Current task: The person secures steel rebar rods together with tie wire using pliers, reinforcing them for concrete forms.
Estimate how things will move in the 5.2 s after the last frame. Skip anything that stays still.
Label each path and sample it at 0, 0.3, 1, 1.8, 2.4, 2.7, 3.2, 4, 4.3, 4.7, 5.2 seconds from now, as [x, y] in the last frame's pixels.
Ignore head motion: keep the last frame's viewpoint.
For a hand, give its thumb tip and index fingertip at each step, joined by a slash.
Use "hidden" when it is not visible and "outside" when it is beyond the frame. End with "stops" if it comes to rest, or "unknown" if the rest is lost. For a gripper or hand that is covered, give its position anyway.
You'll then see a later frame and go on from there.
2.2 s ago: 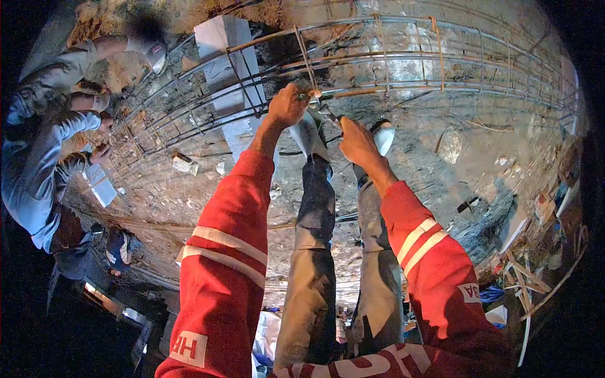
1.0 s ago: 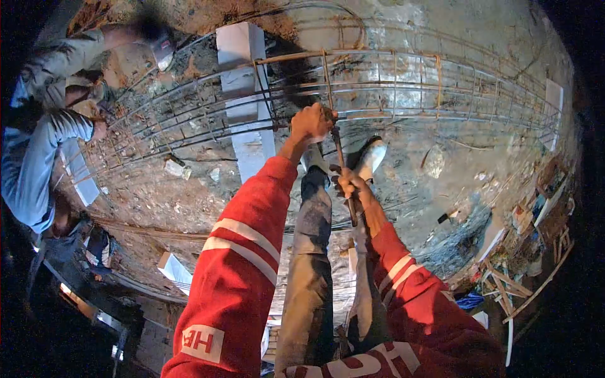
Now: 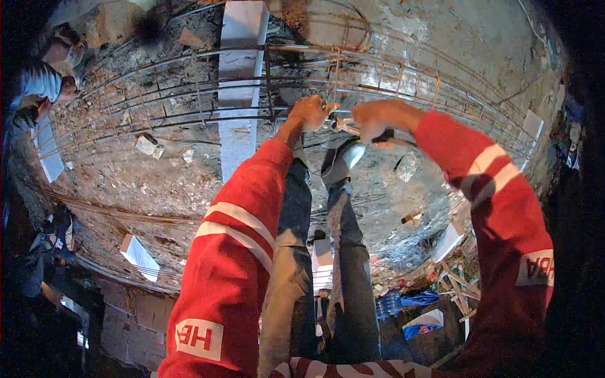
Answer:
steel pincer pliers: [350, 126] [341, 151] [353, 133] [348, 150] [340, 153] [335, 158] [333, 158] [329, 155] [320, 161] [327, 156] [346, 192]
thin tie wire piece: [330, 108] [333, 110] hidden hidden [331, 134] [337, 136] hidden hidden hidden hidden hidden
left hand: [342, 106]/[318, 112] [338, 106]/[321, 112] [292, 152]/[288, 137] [382, 223]/[380, 201] [332, 132]/[330, 135] [341, 128]/[342, 130] [346, 137]/[352, 134] [326, 129]/[324, 133] [337, 138]/[329, 144] [334, 151]/[337, 159] [355, 173]/[344, 176]
right hand: [373, 143]/[379, 144] [329, 172]/[335, 171] [367, 150]/[369, 139] [351, 179]/[340, 187] [345, 175]/[347, 171] [331, 175]/[339, 176] [325, 186]/[336, 181] [345, 187]/[349, 179] [349, 207]/[339, 201] [337, 182]/[327, 185] [351, 253]/[360, 237]

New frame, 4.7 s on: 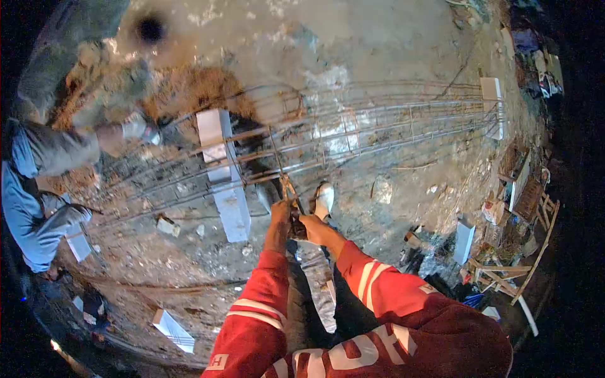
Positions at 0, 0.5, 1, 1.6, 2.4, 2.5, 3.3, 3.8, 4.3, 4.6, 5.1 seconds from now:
steel pincer pliers: [291, 200] [313, 221] [275, 223] [426, 279] [359, 235] [314, 222] [253, 185] [247, 178] stops
thin tie wire piece: hidden hidden [379, 251] [470, 271] [406, 175] [399, 178] [365, 228] [380, 218] [440, 152] [443, 169] [431, 167]
left hand: [290, 193]/[295, 199] [316, 206]/[311, 212] [236, 238]/[267, 242] [468, 318]/[462, 295] [367, 247]/[362, 235] [319, 224]/[313, 216] [265, 186]/[257, 180] [374, 214]/[369, 216] [435, 149]/[423, 130] [408, 130]/[397, 119] [406, 128]/[393, 128]
right hand: [295, 213]/[290, 217] [314, 257]/[318, 244] [392, 251]/[384, 249] [485, 268]/[474, 264] [415, 161]/[414, 166] [411, 173]/[410, 176] [384, 228]/[381, 230] [393, 218]/[391, 215] [449, 165]/[443, 161] [447, 171]/[444, 170] [438, 173]/[433, 173]

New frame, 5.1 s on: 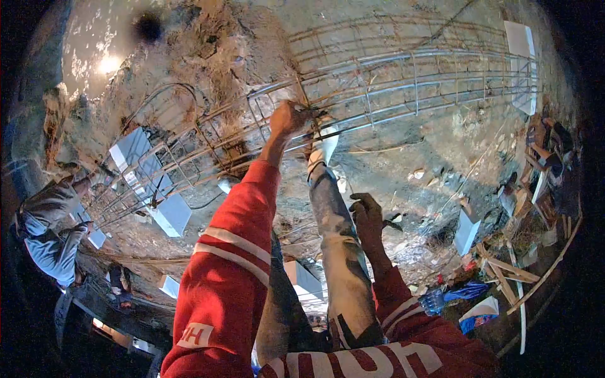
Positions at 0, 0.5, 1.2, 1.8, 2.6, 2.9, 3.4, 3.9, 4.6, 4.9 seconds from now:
thin tie wire piece: [350, 187] [319, 134] [307, 113] [310, 113] [307, 109] [308, 109] [310, 110] [308, 109] [310, 101] [308, 102]
left hand: [315, 114]/[299, 114] [315, 116]/[300, 110] [296, 104]/[289, 114] [304, 108]/[301, 107] [305, 109]/[304, 105] [301, 109]/[295, 105] [300, 105]/[297, 104] [292, 106]/[291, 103] [312, 110]/[296, 104] [311, 114]/[300, 107]
right hand: [358, 201]/[354, 196] [318, 144]/[314, 143] [310, 113]/[308, 116] [316, 115]/[313, 119] [311, 110]/[309, 120] [303, 125]/[305, 124] [312, 119]/[329, 110] [309, 121]/[324, 103] [316, 95]/[320, 91] [312, 89]/[316, 85]

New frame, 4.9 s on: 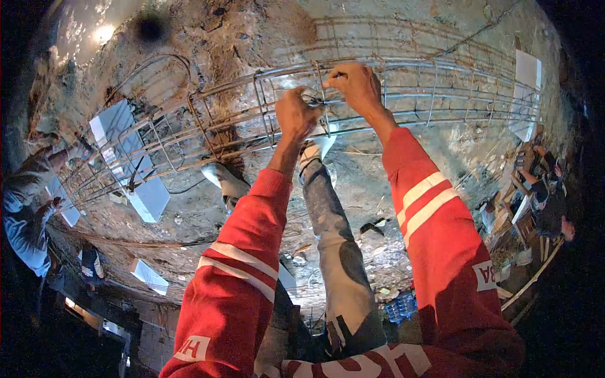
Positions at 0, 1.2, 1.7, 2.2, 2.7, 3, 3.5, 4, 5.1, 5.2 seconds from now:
steel pincer pliers: [134, 177] [134, 177] [134, 177] [134, 177] [134, 177] [134, 177] [134, 177] [134, 177] [170, 233] [205, 226]
thin tie wire piece: [320, 94] [326, 105] [323, 109] [319, 118] [311, 104] [311, 105] [326, 109] hidden hidden hidden
left hand: [321, 107]/[309, 98] [320, 108]/[313, 101] [320, 108]/[314, 100] [316, 109]/[313, 88] [334, 117]/[318, 104] [323, 109]/[314, 106] [326, 105]/[321, 112] [225, 157]/[212, 149] [120, 266]/[117, 260] [140, 277]/[134, 255]
right hand: [330, 81]/[333, 78] [330, 110]/[324, 109] [332, 120]/[335, 118] [321, 131]/[327, 133] [313, 96]/[314, 90] [308, 91]/[309, 84] [334, 152]/[335, 147] [320, 105]/[332, 105] [139, 260]/[119, 237] [168, 248]/[156, 227]

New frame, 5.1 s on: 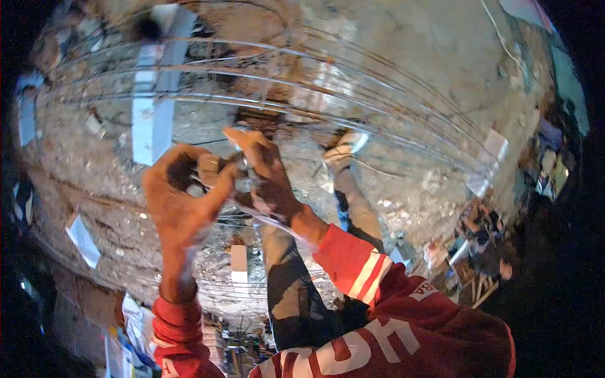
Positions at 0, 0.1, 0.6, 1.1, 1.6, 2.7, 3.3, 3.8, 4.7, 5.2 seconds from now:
steel pincer pliers: [222, 173] [288, 173] [421, 126] [407, 120] [400, 136] [421, 139] [417, 127] [417, 127] [416, 123] [421, 132]
left hand: [229, 172]/[215, 163] [304, 190]/[288, 159] [372, 114]/[364, 102] [367, 108]/[366, 102] [365, 106]/[363, 107] [372, 116]/[366, 100] [358, 108]/[361, 101] [358, 110]/[363, 102] [360, 110]/[361, 104] [407, 132]/[393, 125]
right hand: [231, 182]/[231, 132] [294, 174]/[298, 143] [435, 140]/[429, 128] [419, 125]/[419, 124] [400, 150]/[407, 142] [428, 150]/[431, 141] [434, 135]/[432, 118] [433, 136]/[431, 124] [434, 137]/[428, 123] [428, 150]/[429, 141]

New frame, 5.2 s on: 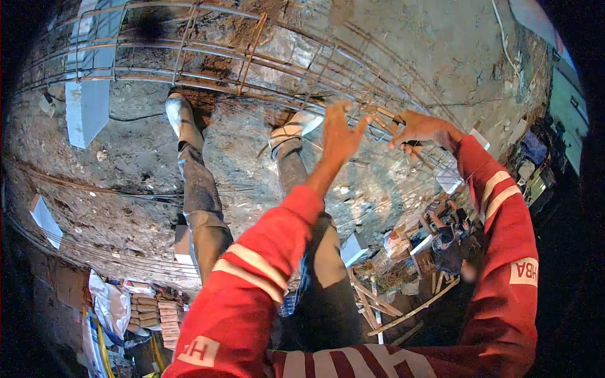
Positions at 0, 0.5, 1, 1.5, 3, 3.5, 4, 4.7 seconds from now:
steel pincer pliers: [388, 123] [398, 117] [395, 139] [385, 146] [354, 143] [377, 149] [333, 146] [370, 121]
thin tie wire piece: hidden [371, 106] [380, 107] [385, 113] [364, 120] [372, 113] [211, 91] [166, 131]
left hand: [368, 120]/[351, 108] [380, 104]/[384, 111] [380, 102]/[385, 99] [380, 112]/[384, 116] [364, 126]/[360, 127] [369, 114]/[370, 116] [217, 88]/[219, 87] [165, 132]/[167, 132]
right hand: [392, 149]/[397, 137] [427, 130]/[427, 112] [402, 154]/[403, 166] [396, 166]/[382, 167] [351, 154]/[346, 145] [383, 158]/[366, 146] [339, 167]/[345, 151] [360, 134]/[374, 121]

